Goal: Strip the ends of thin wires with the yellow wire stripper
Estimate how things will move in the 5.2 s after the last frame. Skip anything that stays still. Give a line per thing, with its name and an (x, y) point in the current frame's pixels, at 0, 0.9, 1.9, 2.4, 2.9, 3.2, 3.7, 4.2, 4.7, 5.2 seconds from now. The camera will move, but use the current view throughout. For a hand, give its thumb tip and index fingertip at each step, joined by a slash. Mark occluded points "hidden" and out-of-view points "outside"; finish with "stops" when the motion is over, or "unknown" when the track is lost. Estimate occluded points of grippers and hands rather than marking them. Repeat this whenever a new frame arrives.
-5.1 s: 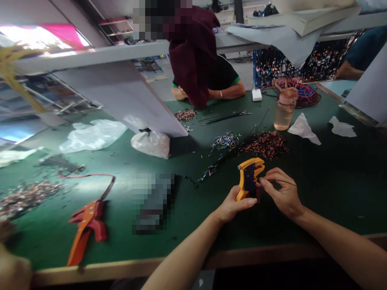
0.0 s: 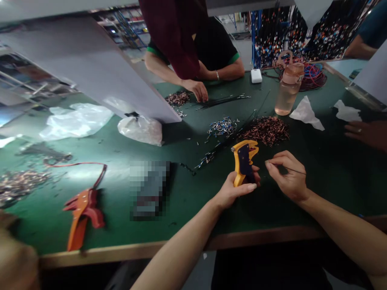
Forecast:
thin black wire: (287, 168) (285, 173) (279, 153) (279, 154) (278, 151) (278, 152) (285, 170) (294, 187) (295, 189) (293, 182)
left hand: (255, 187)/(257, 171) (257, 183)/(254, 174) (250, 192)/(261, 176) (253, 194)/(259, 184) (250, 187)/(256, 178) (248, 185)/(255, 170) (254, 192)/(258, 172) (259, 189)/(258, 179) (260, 189)/(256, 181) (254, 183)/(255, 175)
right hand: (268, 163)/(265, 167) (265, 166)/(262, 171) (274, 151)/(273, 157) (273, 153)/(271, 159) (275, 149)/(274, 155) (274, 151)/(274, 157) (266, 164)/(264, 168) (262, 169)/(261, 174) (260, 170)/(260, 176) (264, 168)/(263, 174)

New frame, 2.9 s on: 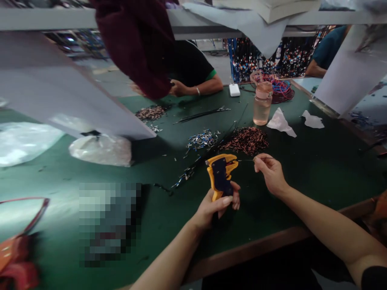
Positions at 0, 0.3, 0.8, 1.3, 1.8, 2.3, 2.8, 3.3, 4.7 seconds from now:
yellow wire stripper: (220, 176) (217, 174) (224, 177) (224, 178) (224, 178) (219, 175) (225, 180) (228, 185) (228, 187)
thin black wire: (256, 160) (256, 161) (263, 178) (272, 193) (272, 195) (270, 188) (254, 164) stops
left hand: (231, 200)/(237, 189) (228, 198)/(236, 181) (236, 205)/(240, 183) (239, 201)/(240, 190) (240, 200)/(238, 192) (235, 195)/(237, 186) (230, 209)/(243, 188) (234, 217)/(246, 196) (235, 222)/(246, 199)
right hand: (253, 159)/(253, 164) (252, 160)/(253, 166) (245, 174)/(244, 178) (241, 179)/(241, 185) (240, 181)/(240, 187) (243, 179)/(242, 184) (251, 162)/(251, 167) (249, 163)/(251, 176) (249, 164)/(251, 174)

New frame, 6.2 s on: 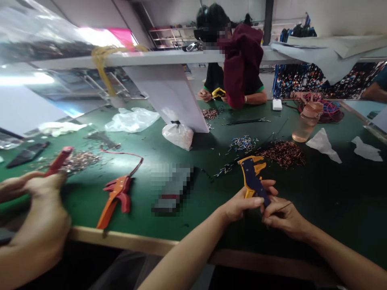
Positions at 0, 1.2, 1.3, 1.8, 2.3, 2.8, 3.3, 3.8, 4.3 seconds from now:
yellow wire stripper: (252, 178) (250, 171) (258, 178) (267, 188) (266, 189) (258, 178) (254, 174) (263, 181) (265, 183)
thin black wire: (279, 209) (293, 179) (293, 176) (297, 176) (297, 177) (299, 177) (297, 184) (303, 186) (300, 191)
left hand: (263, 201)/(273, 184) (262, 193)/(265, 185) (269, 203)/(271, 195) (275, 217)/(275, 204) (279, 214)/(271, 211) (271, 205)/(272, 194) (266, 201)/(272, 181) (273, 210)/(275, 188) (275, 211)/(276, 194)
right hand: (264, 221)/(263, 226) (286, 180)/(285, 186) (291, 177)/(289, 183) (292, 175)/(290, 181) (290, 176)/(290, 186) (291, 175)/(291, 183) (281, 182)/(279, 186) (286, 181)/(285, 187) (281, 186)/(279, 191)

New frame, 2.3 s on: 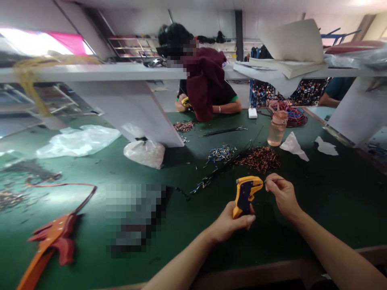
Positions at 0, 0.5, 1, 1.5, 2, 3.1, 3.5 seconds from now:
yellow wire stripper: (244, 197) (235, 187) (231, 184) (241, 190) (242, 192) (228, 182) (219, 178)
thin black wire: (271, 180) (273, 179) (272, 186) (276, 188) (274, 193) (274, 189) (272, 180)
left hand: (257, 220)/(252, 219) (248, 212)/(251, 201) (243, 210)/(249, 188) (251, 217)/(253, 194) (253, 218)/(255, 200) (245, 199)/(242, 193) (234, 193)/(237, 185)
right hand: (265, 181)/(267, 190) (266, 179)/(267, 187) (258, 187)/(257, 191) (262, 185)/(261, 191) (257, 191)/(256, 197) (261, 186)/(261, 194) (264, 178)/(264, 185)

